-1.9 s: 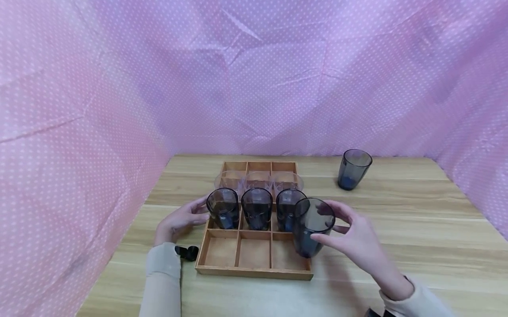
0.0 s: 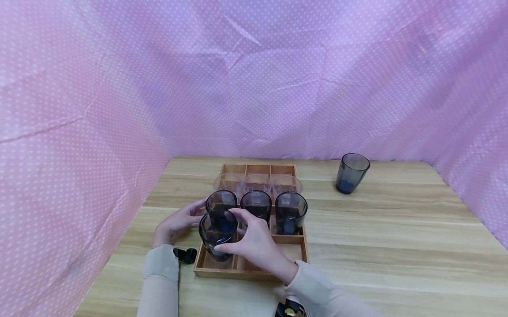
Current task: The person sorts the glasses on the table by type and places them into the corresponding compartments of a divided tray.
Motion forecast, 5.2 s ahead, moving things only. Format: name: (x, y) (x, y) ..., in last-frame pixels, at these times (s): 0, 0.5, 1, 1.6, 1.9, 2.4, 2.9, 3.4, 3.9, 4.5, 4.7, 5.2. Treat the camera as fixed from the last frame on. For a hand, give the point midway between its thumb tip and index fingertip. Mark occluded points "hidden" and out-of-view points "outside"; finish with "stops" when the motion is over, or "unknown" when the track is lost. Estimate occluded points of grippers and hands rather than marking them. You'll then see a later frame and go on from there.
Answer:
right hand: (217, 231) (214, 238) (214, 240) (220, 237) (237, 229) (265, 225) (300, 216) (337, 201) (361, 186) (359, 168) (356, 167) (354, 169)

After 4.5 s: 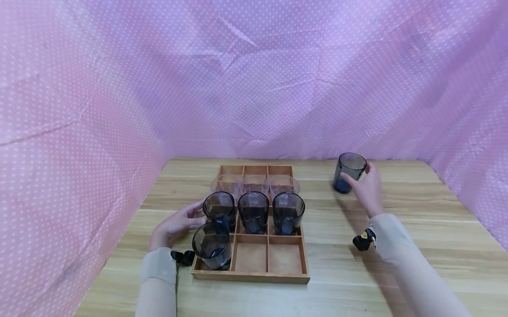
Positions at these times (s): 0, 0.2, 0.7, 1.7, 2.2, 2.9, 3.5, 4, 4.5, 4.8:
dark gray glass tumbler: (348, 173) (350, 173) (348, 175) (345, 198) (343, 213) (310, 228) (277, 231) (252, 230) (246, 236) (247, 239)
right hand: (356, 167) (353, 166) (350, 169) (350, 195) (349, 211) (314, 226) (277, 230) (255, 231) (247, 235) (248, 238)

